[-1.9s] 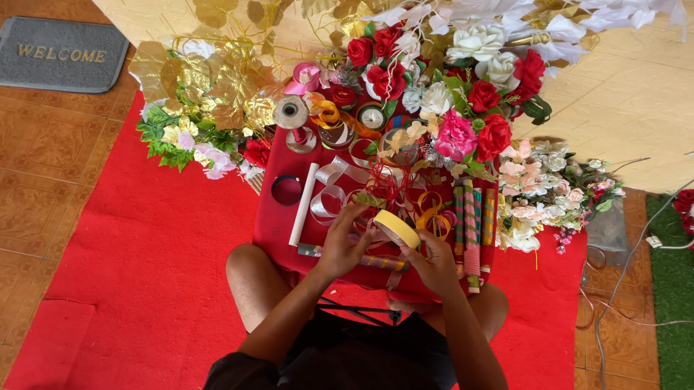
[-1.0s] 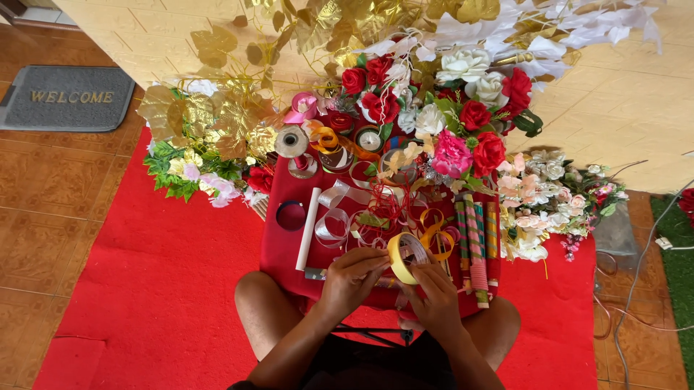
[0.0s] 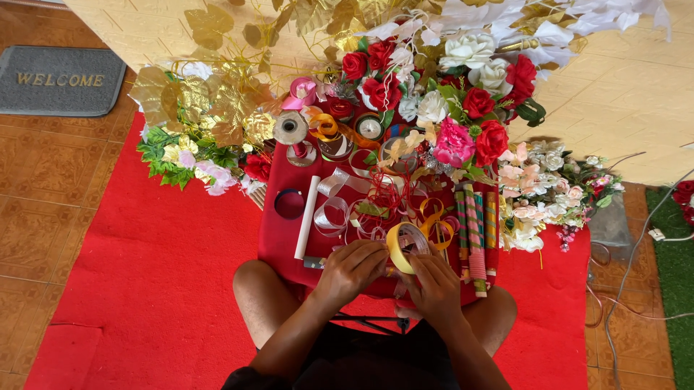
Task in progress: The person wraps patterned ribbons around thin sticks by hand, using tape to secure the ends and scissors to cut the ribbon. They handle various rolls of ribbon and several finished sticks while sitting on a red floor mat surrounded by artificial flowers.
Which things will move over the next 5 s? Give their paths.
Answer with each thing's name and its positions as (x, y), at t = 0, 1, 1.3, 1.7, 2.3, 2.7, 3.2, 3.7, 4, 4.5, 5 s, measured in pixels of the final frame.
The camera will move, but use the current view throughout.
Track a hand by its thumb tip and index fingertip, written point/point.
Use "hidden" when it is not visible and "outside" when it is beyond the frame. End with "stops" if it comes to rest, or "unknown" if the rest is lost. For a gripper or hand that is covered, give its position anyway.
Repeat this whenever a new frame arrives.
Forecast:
yellow tape roll: (407, 247) (407, 249) (403, 251) (403, 250) (401, 249) (401, 252) (400, 254) (406, 260) (408, 274) (353, 234) (362, 238)
left hand: (389, 257)/(387, 251) (386, 260)/(387, 252) (383, 255)/(382, 250) (384, 258)/(386, 248) (381, 251)/(381, 250) (380, 251)/(381, 247) (381, 251)/(382, 247) (378, 255)/(385, 247) (383, 290)/(399, 252) (357, 257)/(357, 247) (373, 263)/(372, 253)
right hand: (399, 270)/(408, 260) (397, 272)/(406, 260) (394, 273)/(402, 261) (393, 273)/(401, 259) (390, 271)/(396, 258) (392, 275)/(400, 262) (396, 277)/(401, 263) (413, 275)/(412, 261) (423, 281)/(413, 271) (440, 254)/(452, 250) (439, 253)/(450, 255)

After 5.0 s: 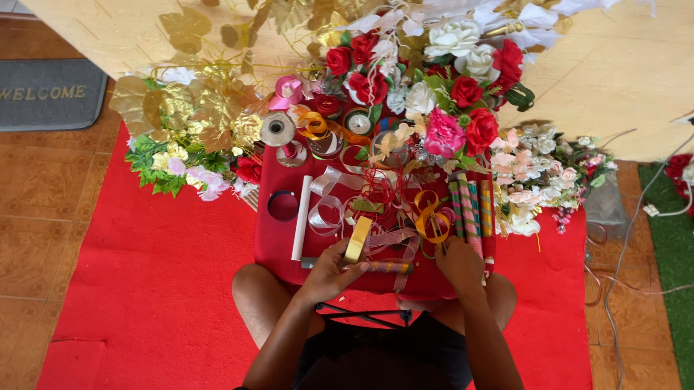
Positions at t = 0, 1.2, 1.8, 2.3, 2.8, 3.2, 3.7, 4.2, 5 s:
yellow tape roll: (357, 239) (349, 232) (356, 233) (359, 233) (322, 220) (335, 227) (348, 233) (349, 232) (353, 233)
cream and black utility knife: hidden (413, 272) (399, 268) (398, 266) (419, 245) (435, 226) (396, 270) (397, 261) (396, 261)
left hand: (370, 264)/(368, 254) (339, 241)/(369, 255) (357, 248)/(360, 265) (363, 250)/(363, 267) (326, 237)/(348, 235) (335, 240)/(357, 245) (341, 245)/(367, 258) (355, 248)/(359, 261) (359, 253)/(363, 264)
right hand: (436, 247)/(447, 248) (431, 288)/(428, 269) (414, 282)/(406, 263) (413, 279)/(407, 262) (434, 261)/(427, 250) (444, 239)/(424, 230) (413, 277)/(405, 265) (413, 270)/(406, 255) (412, 271)/(406, 258)

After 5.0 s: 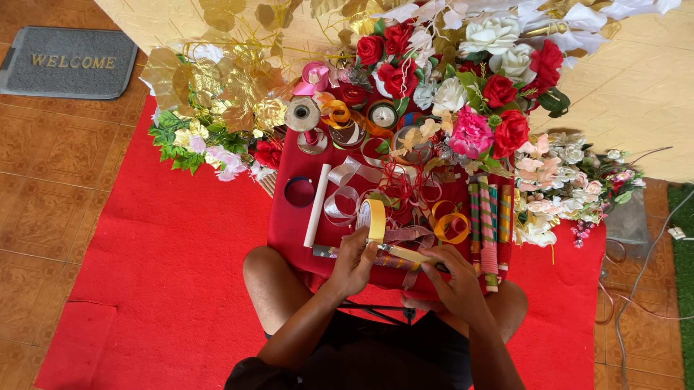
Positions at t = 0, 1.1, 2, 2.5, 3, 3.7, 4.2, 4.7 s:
yellow tape roll: (372, 221) (365, 215) (377, 210) (390, 173) stops
cream and black utility knife: (410, 255) (406, 250) (483, 244) (477, 245) (474, 246) (423, 233) (397, 225) (430, 250)
left hand: (375, 242)/(377, 253) (368, 236)/(376, 245) (383, 228)/(378, 228) (394, 190)/(392, 185) (388, 186)/(389, 185) (401, 239)/(409, 227) (399, 225)/(404, 224) (435, 250)/(435, 249)
right hand: (426, 265)/(420, 252) (423, 264)/(421, 249) (487, 253)/(486, 245) (480, 255)/(480, 249) (477, 258)/(475, 251) (429, 245)/(414, 240) (423, 254)/(408, 243) (435, 257)/(425, 253)

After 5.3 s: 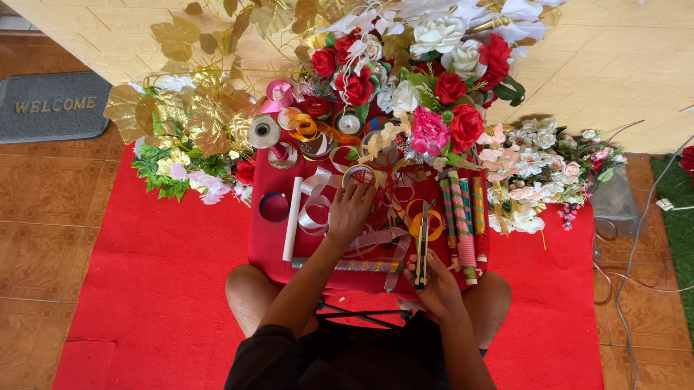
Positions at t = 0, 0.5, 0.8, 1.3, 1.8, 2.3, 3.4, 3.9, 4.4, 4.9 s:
cream and black utility knife: (423, 249) (423, 249) (420, 248) (420, 248) (421, 248) (411, 247) (376, 266) (372, 269) stops
left hand: (369, 197)/(372, 192) (364, 199)/(371, 192) (366, 200)/(371, 193) (367, 201)/(369, 193) (365, 201)/(370, 196) (363, 223)/(360, 221) (358, 238)/(355, 236) (355, 241)/(350, 238) stops
right hand: (429, 257)/(421, 252) (429, 257)/(424, 254) (426, 256)/(421, 253) (426, 256)/(419, 253) (426, 256)/(420, 252) (419, 253)/(413, 247) (385, 269)/(376, 266) (381, 271)/(373, 269) stops

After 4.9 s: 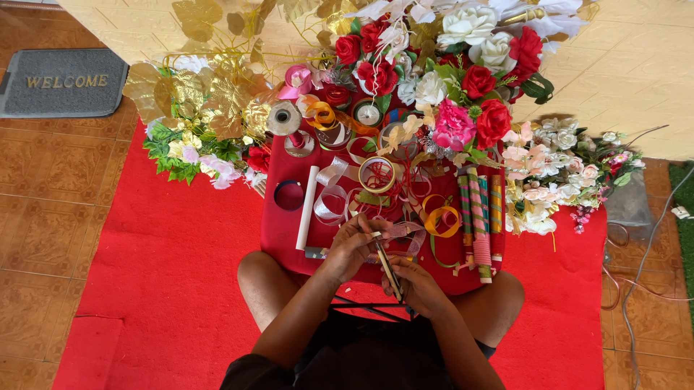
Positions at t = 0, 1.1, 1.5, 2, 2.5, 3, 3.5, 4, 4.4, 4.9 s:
left hand: (373, 237)/(367, 233) (372, 236)/(365, 234) (372, 228)/(366, 229) (369, 223)/(362, 222) (369, 226)/(366, 218) (367, 227)/(365, 221) (367, 228)/(366, 221) (373, 229)/(369, 222) stops
right hand: (395, 267)/(387, 266) (392, 269)/(381, 270) (405, 262)/(382, 260) (395, 269)/(392, 262) (398, 271)/(396, 264) (400, 270)/(398, 264) stops

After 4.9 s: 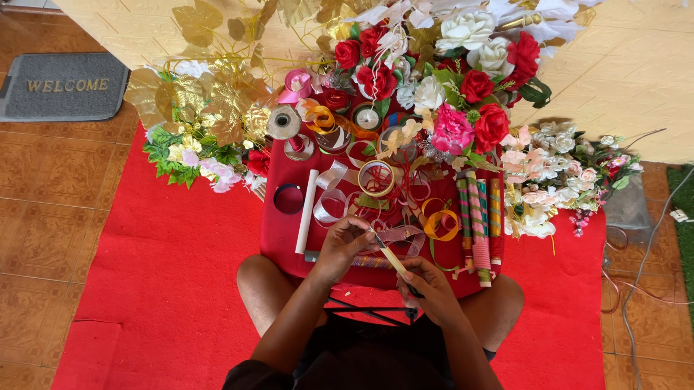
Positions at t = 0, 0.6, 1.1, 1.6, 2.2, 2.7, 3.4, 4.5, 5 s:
left hand: (372, 235)/(369, 230) (371, 241)/(378, 233) (368, 250)/(373, 244) (368, 248)/(369, 243) (368, 244)/(366, 240) (368, 241)/(367, 238) (367, 236)/(363, 234) stops

